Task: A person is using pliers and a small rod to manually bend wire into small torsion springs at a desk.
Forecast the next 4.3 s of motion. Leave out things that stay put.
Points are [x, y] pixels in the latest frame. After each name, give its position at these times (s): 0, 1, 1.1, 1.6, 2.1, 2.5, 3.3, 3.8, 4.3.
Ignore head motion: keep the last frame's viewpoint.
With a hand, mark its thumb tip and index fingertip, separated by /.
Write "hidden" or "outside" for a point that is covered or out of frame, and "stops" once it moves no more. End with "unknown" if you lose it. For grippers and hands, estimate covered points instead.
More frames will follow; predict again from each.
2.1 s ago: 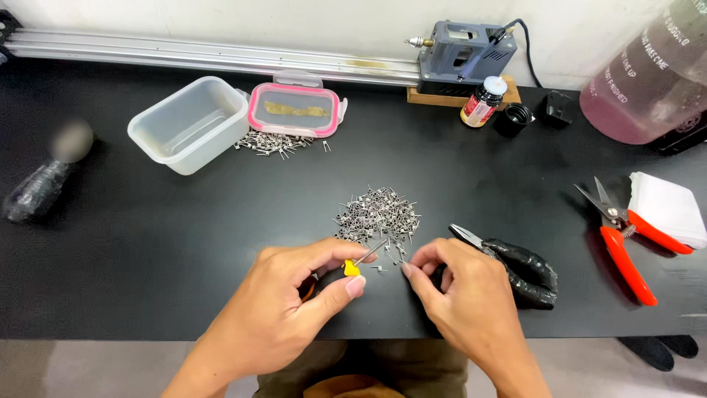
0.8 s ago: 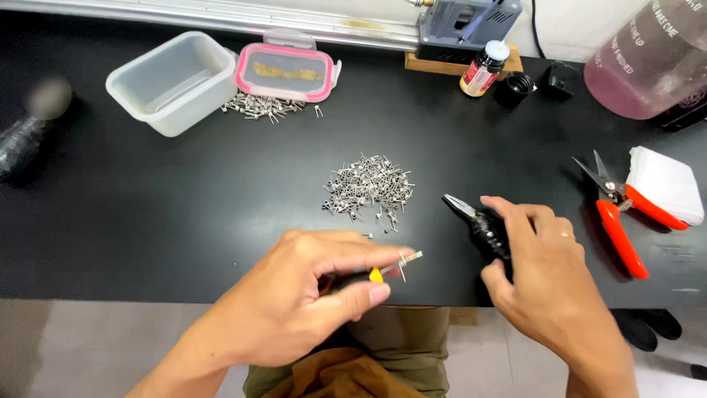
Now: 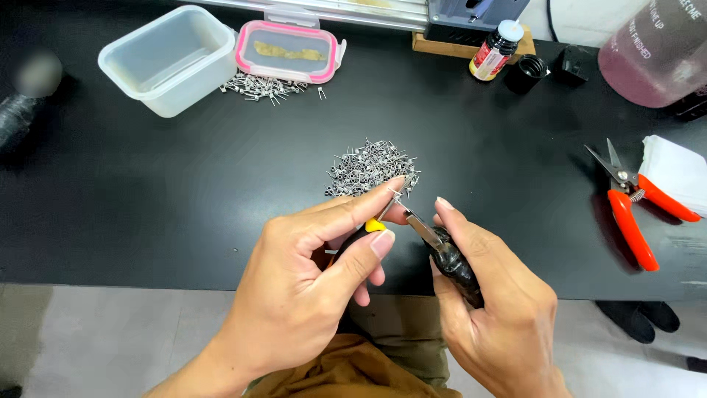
black taped needle-nose pliers: [451, 260] [464, 276] [465, 274] [469, 278] [471, 282] [471, 283] [466, 280] [468, 290] [463, 311]
small rod with black and yellow handle: [373, 226] [370, 235] [367, 233] [374, 240] [373, 245] [367, 249] [356, 251] [356, 253] [345, 257]
small wire torsion spring: [397, 198] [396, 214] [397, 212] [400, 218] [400, 224] [394, 233] [385, 241] stops
left hand: [382, 240]/[405, 184] [376, 244]/[390, 200] [376, 246]/[391, 209] [381, 251]/[396, 215] [380, 254]/[398, 222] [382, 271]/[399, 226] [375, 245]/[382, 255] [376, 249]/[383, 256] [372, 244]/[380, 244]
right hand: [442, 255]/[443, 211] [455, 274]/[448, 233] [457, 270]/[447, 229] [456, 277]/[446, 235] [458, 284]/[446, 243] [456, 286]/[446, 242] [469, 284]/[442, 242] [470, 294]/[443, 249] [449, 327]/[436, 266]

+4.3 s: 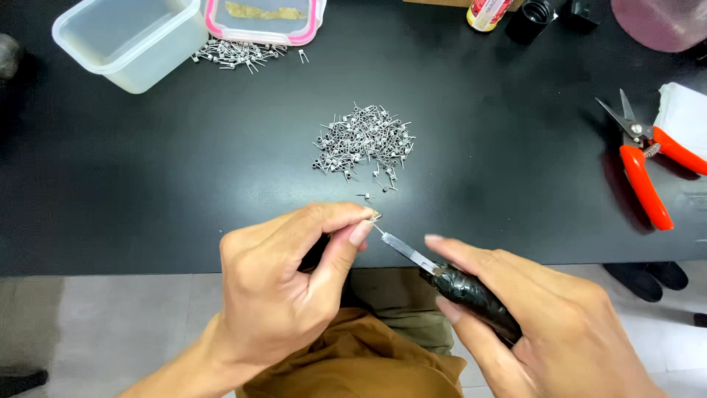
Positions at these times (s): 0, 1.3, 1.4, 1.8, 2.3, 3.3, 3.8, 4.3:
black taped needle-nose pliers: [462, 287] [479, 311] [480, 311] [485, 310] [504, 291] [479, 315] stops
small rod with black and yellow handle: [329, 238] [369, 298] [371, 300] [366, 302] [361, 304] [367, 310] [362, 326] [362, 319]
small wire torsion spring: [373, 219] [378, 299] [379, 302] [371, 303] [367, 306] [375, 311] [372, 326] [373, 320]
left hand: [358, 222]/[367, 221] [375, 279]/[372, 283] [378, 282]/[373, 286] [371, 282]/[367, 286] [370, 291]/[362, 286] [364, 289]/[358, 298] [369, 307]/[359, 313] [374, 314]/[362, 306]
right hand: [447, 304]/[432, 240] [454, 276]/[424, 259] [468, 278]/[425, 258] [472, 284]/[426, 260] [491, 268]/[455, 236] [470, 295]/[424, 267] [462, 295]/[417, 284] [462, 297]/[418, 278]

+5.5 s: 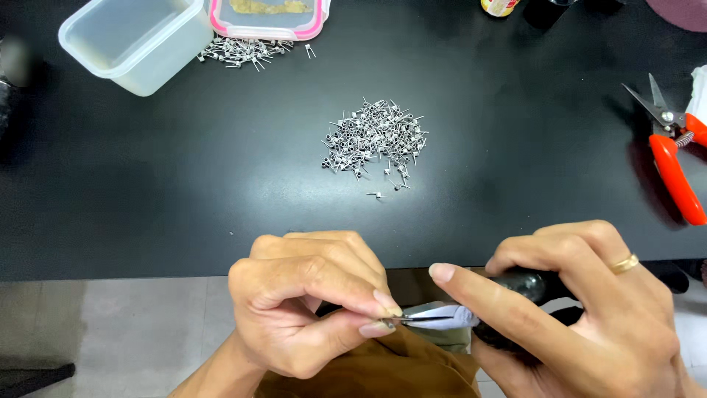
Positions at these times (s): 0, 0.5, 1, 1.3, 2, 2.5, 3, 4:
black taped needle-nose pliers: [508, 313] [517, 299] [487, 256] [476, 249] [396, 316] [386, 309] [402, 316] [444, 301]
small rod with black and yellow handle: [383, 323] [373, 323] [378, 275] [383, 266] [348, 228] [348, 225] [340, 227] [347, 237]
small wire torsion spring: [392, 321] [383, 321] [420, 264] [420, 261] [380, 227] [381, 223] [371, 228] [381, 234]
left hand: [394, 312]/[381, 311] [383, 312]/[374, 310] [399, 294]/[421, 267] [395, 282]/[433, 266] [366, 247]/[384, 231] [367, 242]/[384, 227] [358, 244]/[375, 235] [367, 260]/[384, 238]
right hand: [492, 278]/[445, 270] [491, 277]/[451, 265] [426, 258]/[445, 244] [434, 261]/[440, 229] [393, 312]/[363, 283] [384, 301]/[351, 283] [396, 317]/[364, 292] [444, 296]/[407, 274]

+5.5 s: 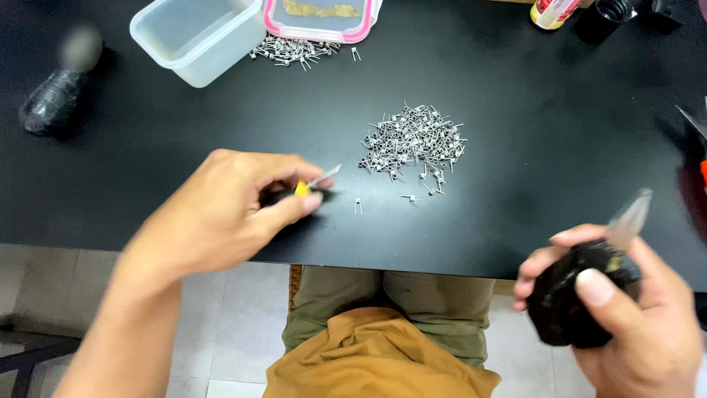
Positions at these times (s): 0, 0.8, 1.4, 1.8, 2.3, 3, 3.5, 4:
black taped needle-nose pliers: [591, 282] [568, 204] [588, 208] [588, 208] [588, 208] [565, 197] [504, 244] [503, 247]
small rod with black and yellow handle: [302, 189] [331, 168] [375, 197] [419, 245] [425, 256] [407, 236] [411, 203] [417, 208]
small wire torsion spring: [411, 198] [411, 198] [412, 200] [471, 224] [469, 240] [443, 220] [442, 173] [447, 180]
left hand: [315, 199]/[326, 192] [344, 181]/[359, 166] [387, 214]/[399, 196] [431, 260]/[447, 253] [439, 273]/[457, 264] [417, 250]/[448, 222] [424, 217]/[451, 168] [429, 228]/[454, 167]
right hand: [581, 279]/[562, 242] [539, 212]/[557, 170] [419, 206]/[418, 204] [476, 226]/[483, 204] [471, 243]/[474, 237] [570, 232]/[570, 160] [487, 239]/[492, 194] [490, 240]/[493, 196]

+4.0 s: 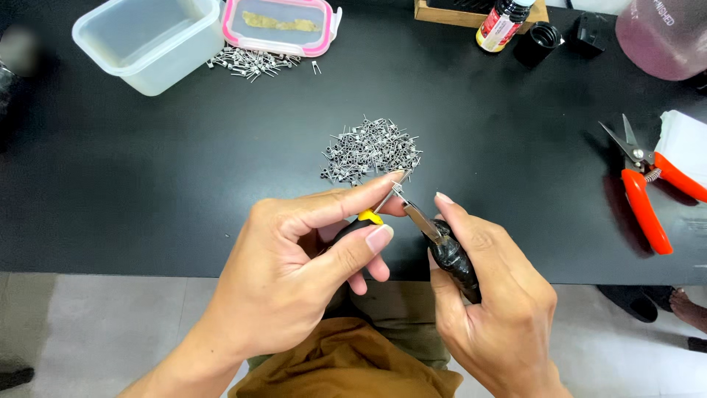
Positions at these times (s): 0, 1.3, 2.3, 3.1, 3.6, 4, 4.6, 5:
black taped needle-nose pliers: [450, 251] [473, 263] [473, 270] [471, 271] [474, 277] [470, 287] [495, 294] [510, 322]
small rod with black and yellow handle: [369, 217] [367, 227] [367, 239] [351, 249] [351, 248] [346, 245] [346, 248] [371, 304]
small wire torsion spring: [397, 189] [395, 208] [399, 224] [382, 234] [384, 233] [383, 233] [371, 247] [381, 304]
left hand: [381, 235]/[403, 177] [378, 246]/[393, 201] [377, 253]/[402, 230] [372, 240]/[379, 248] [372, 237]/[378, 249] [367, 237]/[377, 245] [360, 254]/[364, 245] [380, 302]/[372, 295]
right hand: [441, 245]/[441, 203] [458, 264]/[448, 225] [464, 264]/[449, 231] [473, 270]/[440, 233] [477, 274]/[447, 235] [469, 289]/[445, 246] [492, 315]/[465, 243] [471, 308]/[465, 268]

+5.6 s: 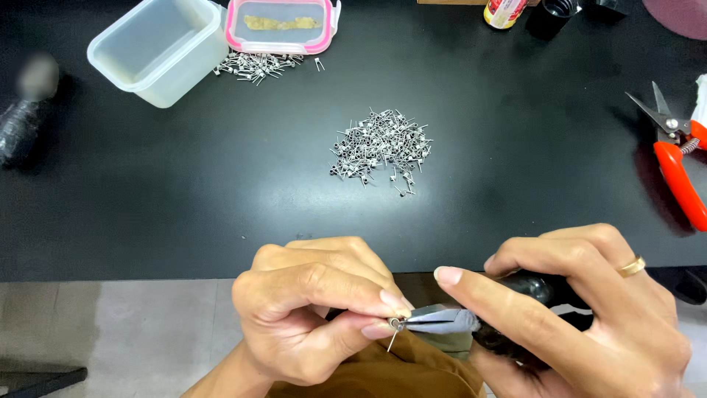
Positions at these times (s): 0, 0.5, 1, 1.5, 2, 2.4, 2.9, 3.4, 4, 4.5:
black taped needle-nose pliers: [508, 318] [511, 315] [516, 315] [541, 287] [515, 316] [501, 315] [504, 323] [511, 320] [513, 309] [510, 314]
small rod with black and yellow handle: [390, 322] [394, 315] [383, 310] [376, 314] [386, 316] [384, 316] [382, 332] [383, 324] [395, 312] [398, 320]
small wire torsion spring: [397, 324] [401, 316] [390, 311] [383, 316] [392, 316] [391, 316] [392, 333] [393, 324] [403, 313] [407, 320]
left hand: [395, 315]/[390, 305] [399, 304]/[395, 299] [387, 293]/[384, 294] [385, 302]/[375, 296] [386, 294]/[379, 302] [383, 292]/[375, 303] [387, 321]/[379, 319] [396, 317]/[384, 313] [406, 303]/[395, 300] [405, 309]/[397, 309]
right hand: [508, 303]/[450, 275] [511, 298]/[450, 271] [500, 285]/[453, 264] [538, 265]/[491, 232] [496, 296]/[458, 265] [496, 305]/[443, 272] [492, 307]/[432, 291] [508, 293]/[446, 275] [488, 272]/[452, 265] [492, 279]/[451, 273]

